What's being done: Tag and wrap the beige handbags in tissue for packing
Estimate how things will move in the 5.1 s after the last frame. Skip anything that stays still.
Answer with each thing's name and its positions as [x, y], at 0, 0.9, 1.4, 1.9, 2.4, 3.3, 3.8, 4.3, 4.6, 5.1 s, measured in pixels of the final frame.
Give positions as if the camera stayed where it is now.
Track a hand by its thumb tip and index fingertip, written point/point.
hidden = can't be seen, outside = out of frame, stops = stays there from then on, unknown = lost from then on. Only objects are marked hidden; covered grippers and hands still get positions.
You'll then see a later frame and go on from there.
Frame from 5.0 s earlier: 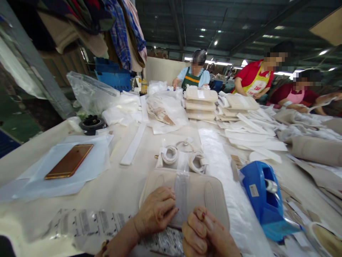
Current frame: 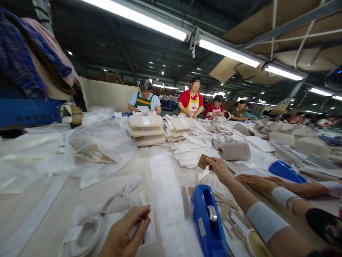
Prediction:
brown card hang tag: [203, 162] [186, 189] [173, 226] [160, 238] [157, 242] [155, 243] [158, 243] [157, 246] [154, 248] outside
thin white tag string: [150, 208] [166, 237] outside [133, 248] [138, 241] [137, 243] [137, 247] [140, 255] [137, 252] [140, 252]
left hand: [151, 218]/[155, 209] [174, 215]/[172, 213] [150, 229]/[146, 233] [140, 238]/[135, 244] [141, 237]/[136, 242] [137, 238]/[131, 242] [135, 243]/[128, 249] [139, 253]/[132, 255] [136, 250]/[134, 252] [139, 256]/outside
right hand: [204, 157]/[204, 161] [193, 184]/[192, 192] [181, 229]/[178, 234] [161, 233]/[161, 223] [162, 229]/[165, 227] [161, 239]/[166, 218] [165, 245]/[172, 225] [166, 256]/[169, 255] outside outside/[150, 236]

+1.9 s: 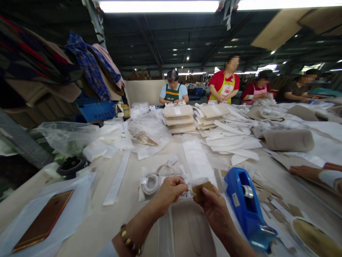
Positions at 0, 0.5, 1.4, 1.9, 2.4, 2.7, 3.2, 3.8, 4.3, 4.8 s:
brown card hang tag: [202, 191] [199, 194] [197, 196] [199, 196] [199, 197] [198, 197] [195, 199] [201, 201] [188, 193] hidden
thin white tag string: [184, 191] [187, 190] [186, 191] [186, 193] [189, 197] [187, 194] [189, 194] [189, 205] [182, 192] [176, 178]
left hand: [189, 187]/[185, 190] [189, 187]/[185, 190] [186, 187]/[182, 190] [184, 190]/[180, 193] [189, 194]/[183, 196] [187, 192]/[185, 194] [191, 193]/[187, 194] [182, 200]/[181, 205] [180, 192]/[180, 198] [169, 175]/[172, 174]
right hand: [203, 188]/[201, 184] [203, 187]/[204, 188] [203, 193]/[204, 184] [206, 198]/[210, 189] [207, 204]/[209, 204] [203, 206]/[204, 209] [191, 208]/[194, 190] [208, 209]/[200, 192] [185, 191]/[184, 199] [181, 157]/[183, 162]

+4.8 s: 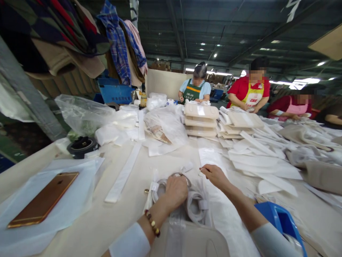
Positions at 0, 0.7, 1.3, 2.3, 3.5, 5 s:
brown card hang tag: hidden hidden hidden hidden [193, 170] [188, 178]
thin white tag string: [195, 196] [185, 175] [185, 175] [186, 174] [188, 169] hidden
left hand: [183, 186]/[186, 186] [184, 181]/[186, 183] [181, 180]/[183, 181] [183, 182]/[185, 184] [189, 173]/[192, 168] [179, 167]/[177, 158]
right hand: [201, 168]/[203, 175] [182, 178]/[185, 183] [182, 178]/[184, 182] [187, 176]/[187, 174] [188, 166]/[188, 166] [204, 167]/[204, 173]

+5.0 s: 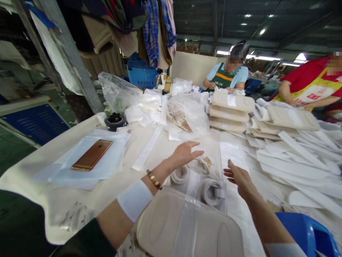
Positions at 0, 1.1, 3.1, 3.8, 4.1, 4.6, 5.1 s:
beige handbag with coiled straps: [188, 218] [188, 218] [188, 218] [188, 218] [181, 221] [171, 226] [159, 220]
white foam padding strip: hidden hidden outside outside outside outside [215, 236]

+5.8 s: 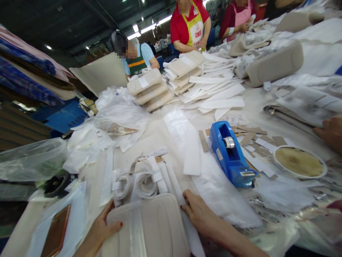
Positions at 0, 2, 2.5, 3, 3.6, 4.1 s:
beige handbag with coiled straps: [143, 221] [141, 203] [152, 198] [152, 196] [160, 199] hidden
white foam padding strip: [180, 206] [166, 174] [174, 171] [176, 170] hidden hidden
white foam padding strip: [192, 151] [192, 151] [192, 151] [192, 151] [185, 142] [77, 200]
right hand: [185, 205]/[181, 204] [171, 183]/[172, 172] [178, 176]/[176, 168] [180, 194]/[184, 170] [181, 193]/[180, 170] unknown

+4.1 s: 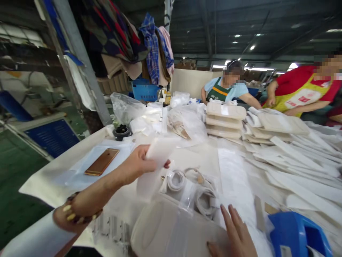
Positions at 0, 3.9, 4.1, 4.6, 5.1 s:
white foam padding strip: [155, 164] hidden [143, 201] [144, 189] [154, 187]

